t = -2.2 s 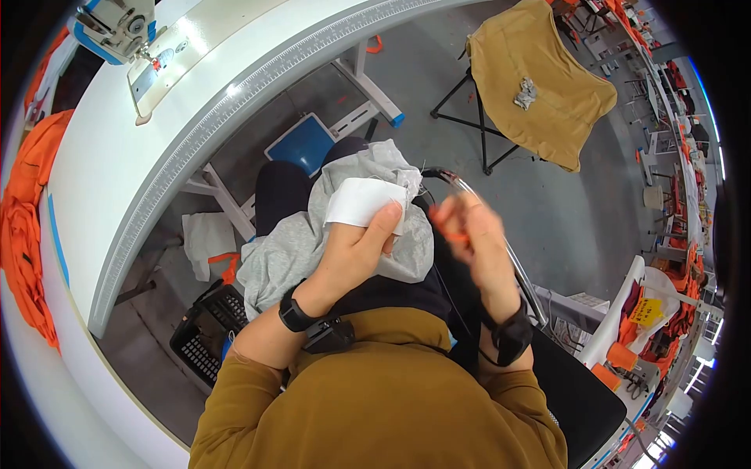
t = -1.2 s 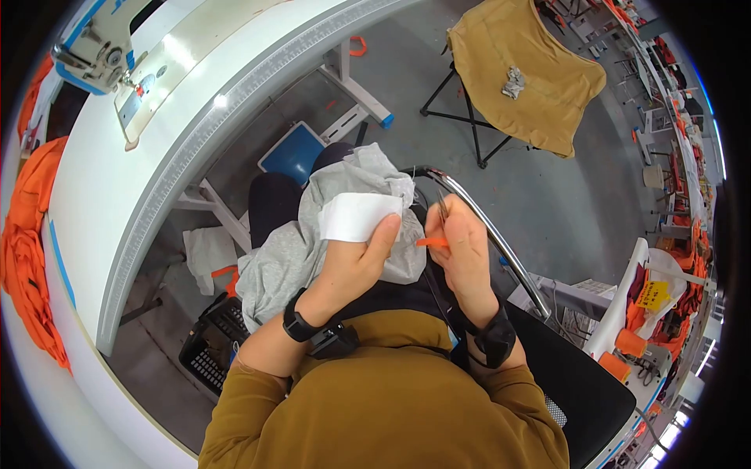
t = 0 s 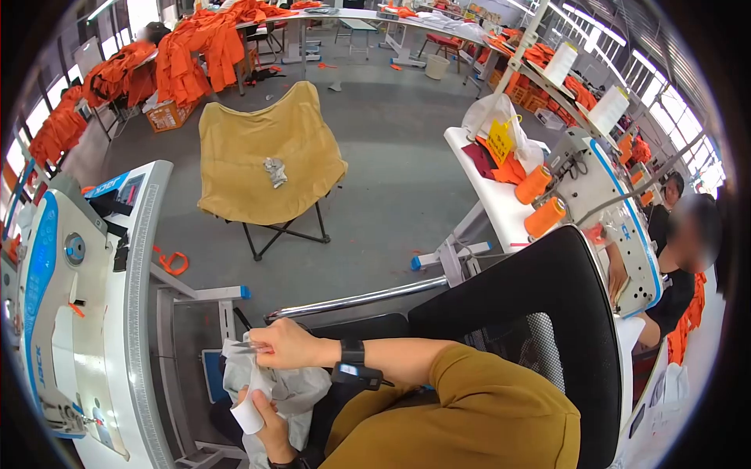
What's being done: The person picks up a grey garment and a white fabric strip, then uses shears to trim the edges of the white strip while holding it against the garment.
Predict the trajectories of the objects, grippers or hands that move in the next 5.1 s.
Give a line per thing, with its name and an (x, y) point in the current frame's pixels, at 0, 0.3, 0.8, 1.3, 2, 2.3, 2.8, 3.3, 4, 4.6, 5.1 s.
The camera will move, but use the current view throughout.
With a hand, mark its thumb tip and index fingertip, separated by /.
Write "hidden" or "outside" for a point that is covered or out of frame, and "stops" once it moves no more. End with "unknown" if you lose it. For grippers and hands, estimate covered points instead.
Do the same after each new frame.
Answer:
grey garment: (291, 393) (293, 406) (278, 415) (227, 451) (233, 450) (228, 441) (285, 408) (289, 407) (284, 409) (245, 443) (228, 447)
white fabric strip: (248, 413) (241, 407) (234, 404) (223, 411) (232, 419) (234, 421) (245, 404) (252, 405) (247, 406) (243, 412) (224, 413)
thread shears with orange ribbon: (246, 346) (243, 366) (248, 372) (226, 367) (221, 372) (242, 384) (259, 367) (255, 365) (261, 369) (256, 370) (251, 397)
left hand: (255, 391)/(258, 388) (237, 395)/(241, 388) (229, 402)/(235, 388) (216, 405)/(229, 393) (240, 401)/(243, 395) (244, 404)/(251, 402) (256, 392)/(253, 381) (265, 388)/(267, 385) (259, 390)/(265, 384) (257, 395)/(261, 393) (231, 401)/(239, 401)
right hand: (261, 355)/(268, 347) (243, 374)/(263, 385) (242, 386)/(248, 388) (227, 384)/(233, 385) (226, 391)/(233, 390) (231, 383)/(238, 384) (251, 382)/(266, 381) (259, 380)/(273, 382) (260, 386)/(272, 382) (253, 383)/(267, 374) (248, 386)/(260, 404)

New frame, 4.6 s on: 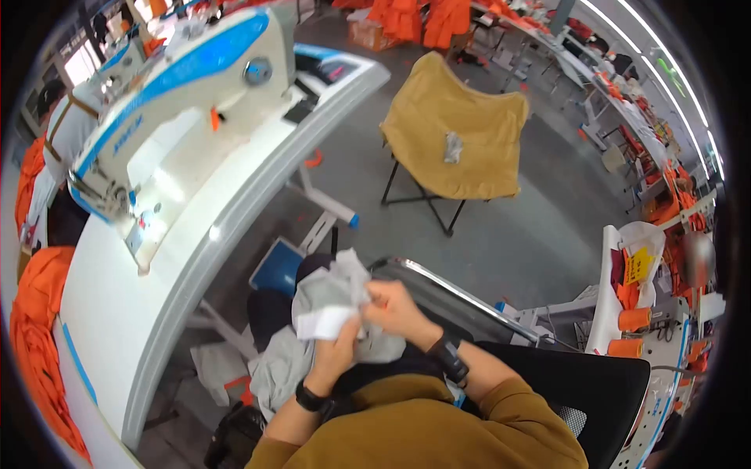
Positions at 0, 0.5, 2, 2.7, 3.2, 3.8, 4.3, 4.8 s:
grey garment: (299, 349) (281, 342) (285, 343) (295, 336) (298, 340) (295, 343) (291, 339) (287, 337)
white fabric strip: (325, 322) (309, 312) (314, 327) (322, 304) (325, 311) (320, 320) (325, 320) (317, 319)
thread shears with orange ribbon: (373, 298) (356, 318) (366, 299) (380, 281) (362, 280) (362, 288) (375, 300) (360, 319)
left hand: (354, 319)/(358, 319) (329, 307)/(336, 312) (339, 328)/(347, 328) (351, 304)/(353, 297) (349, 314)/(350, 309) (349, 311)/(352, 318) (345, 318)/(346, 307) (339, 312)/(341, 306)
right hand: (361, 306)/(379, 308) (366, 308)/(356, 328) (355, 296)/(368, 301) (357, 290)/(367, 293) (352, 291)/(358, 301) (347, 304)/(357, 306) (355, 296)/(366, 301) (369, 311)/(360, 332)

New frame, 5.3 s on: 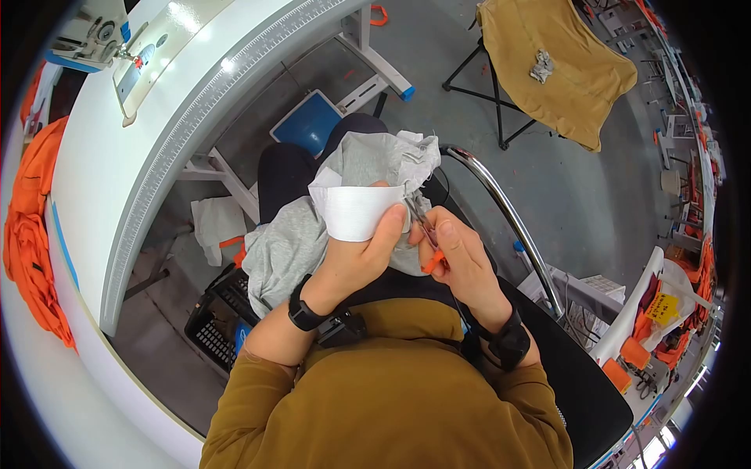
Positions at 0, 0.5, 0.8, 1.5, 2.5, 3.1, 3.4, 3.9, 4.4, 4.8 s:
grey garment: (307, 229) (311, 230) (307, 231) (302, 231) (290, 240) (282, 241) (281, 244) (282, 244) (293, 240) (302, 246)
white fabric strip: (360, 211) (369, 216) (362, 213) (354, 204) (343, 231) (330, 214) (327, 219) (328, 219) (341, 210) (349, 219)
thread shears with orange ribbon: (425, 227) (438, 202) (439, 215) (459, 158) (426, 188) (406, 220) (399, 226) (397, 223) (411, 218) (424, 195)
left hand: (399, 211)/(399, 218) (413, 226)/(413, 229) (396, 226)/(396, 208) (406, 207)/(406, 198) (397, 215)/(386, 218) (367, 211)/(373, 202) (369, 210)/(369, 219) (368, 213)/(370, 216) (375, 207)/(377, 192) (390, 215)/(391, 216)
right hand: (444, 217)/(417, 243) (416, 212)/(431, 219) (424, 202)/(439, 201) (440, 181)/(441, 193) (396, 189)/(404, 190) (427, 218)/(396, 236) (413, 221)/(394, 244) (412, 216)/(392, 242) (421, 212)/(404, 231) (396, 206)/(406, 204)

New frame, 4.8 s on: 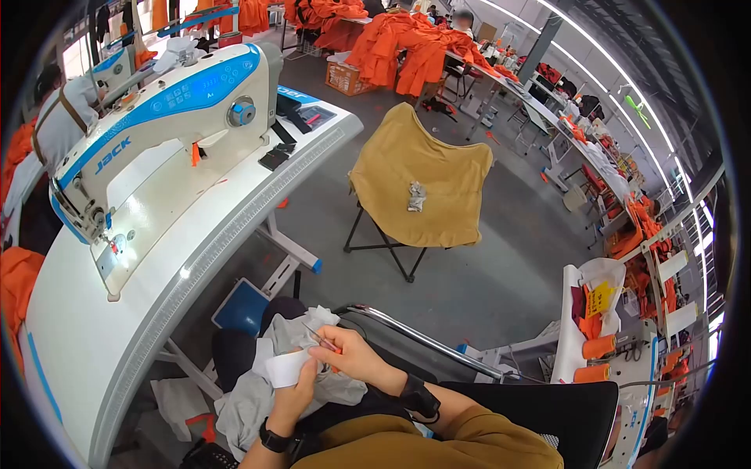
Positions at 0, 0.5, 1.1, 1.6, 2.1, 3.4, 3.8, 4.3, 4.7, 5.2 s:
grey garment: (261, 389) (259, 391) (247, 397) (245, 400) (285, 393) (310, 388) (299, 388) (306, 373) (245, 391) (247, 391)
white fabric strip: (285, 368) (284, 368) (272, 386) (263, 367) (258, 351) (293, 321) (279, 320) (265, 317) (274, 319) (280, 322)
thread shears with orange ribbon: (325, 342) (320, 347) (323, 335) (303, 331) (308, 334) (340, 292) (328, 312) (331, 323) (310, 342) (328, 323)
left hand: (310, 360)/(311, 361) (311, 362)/(309, 369) (298, 369)/(300, 379) (276, 357)/(284, 354) (265, 347)/(272, 341) (308, 334)/(309, 314) (293, 328)/(296, 320) (276, 321)/(278, 310) (289, 330)/(281, 318) (299, 333)/(290, 317)
right hand: (310, 353)/(317, 351) (314, 354)/(316, 350) (319, 336)/(322, 331) (295, 342)/(300, 344) (294, 346)/(283, 327) (317, 309)/(319, 312) (307, 335)/(314, 335) (332, 316)/(321, 319) (319, 331)/(306, 356) (335, 318)/(323, 334)

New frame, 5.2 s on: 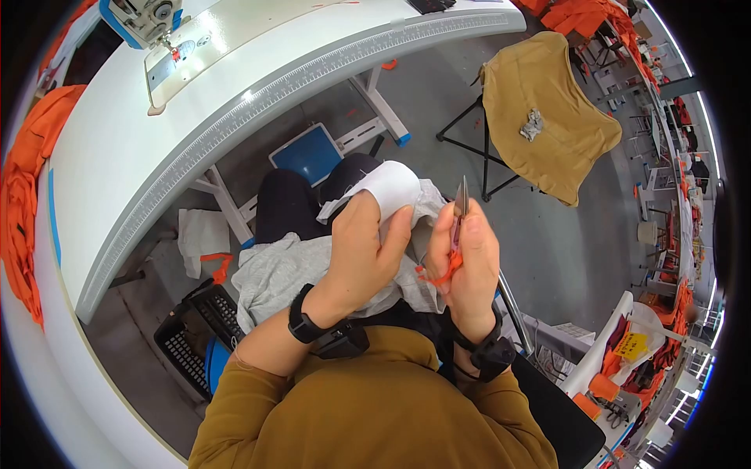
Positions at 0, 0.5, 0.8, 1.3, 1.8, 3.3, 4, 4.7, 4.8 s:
grey garment: (299, 267) (302, 279) (379, 290) (388, 291) (392, 295) (387, 292) (388, 292) (372, 283) (370, 277)
white fabric strip: (388, 186) (381, 185) (377, 193) (371, 196) (373, 199) (359, 195) stops
thread shears with orange ribbon: (459, 217) (419, 211) (419, 215) (419, 207) (430, 208) (406, 219) (422, 229) (425, 208) (425, 213)
left hand: (409, 212)/(405, 184) (401, 210)/(407, 190) (392, 200)/(398, 202) (393, 207)/(392, 203) (395, 215)/(395, 209) (379, 214)/(377, 204) (374, 206)/(374, 198) (379, 201)/(388, 199) (379, 198)/(383, 199)
right hand: (474, 215)/(441, 228) (412, 214)/(422, 207) (401, 221)/(417, 224) (398, 221)/(412, 217) (410, 217)/(415, 223) (389, 230)/(401, 236) (396, 236)/(409, 225) (398, 204)/(411, 200) (387, 215)/(405, 207)

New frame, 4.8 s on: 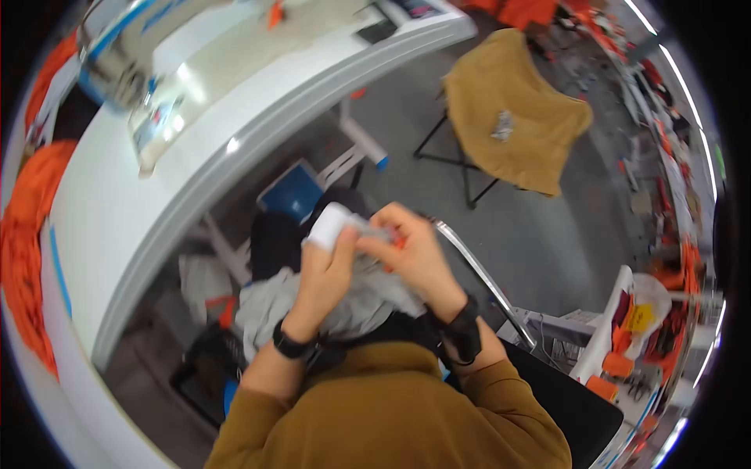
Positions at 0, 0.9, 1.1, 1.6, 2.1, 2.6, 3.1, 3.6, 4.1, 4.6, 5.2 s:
grey garment: (352, 299) (274, 297) (275, 299) (277, 300) (280, 298) (280, 297) (360, 292) (390, 309) (393, 315) (366, 294) (284, 296)
white fabric strip: (331, 226) (318, 233) (321, 235) (325, 235) (335, 236) (344, 218) (348, 221) (364, 224) (353, 244) (336, 221) (331, 224)
thread shears with orange ribbon: (393, 234) (384, 261) (373, 260) (376, 263) (401, 233) (389, 247) (406, 234) (400, 239) (400, 245) (399, 250) (376, 255)
left hand: (349, 228)/(354, 229) (353, 243)/(345, 237) (353, 246)/(347, 236) (354, 251)/(352, 239) (364, 254)/(355, 239) (353, 243)/(352, 220) (358, 237)/(363, 228) (378, 238)/(375, 218) (376, 255)/(376, 248) (359, 235)/(358, 218) (354, 242)/(353, 237)
right hand: (359, 243)/(375, 233) (396, 250)/(373, 272) (388, 250)/(367, 279) (393, 248)/(371, 282) (375, 246)/(379, 236) (372, 245)/(381, 245) (382, 232)/(390, 232) (387, 241)/(392, 238) (383, 254)/(395, 255) (409, 229)/(384, 239) (392, 244)/(365, 272)

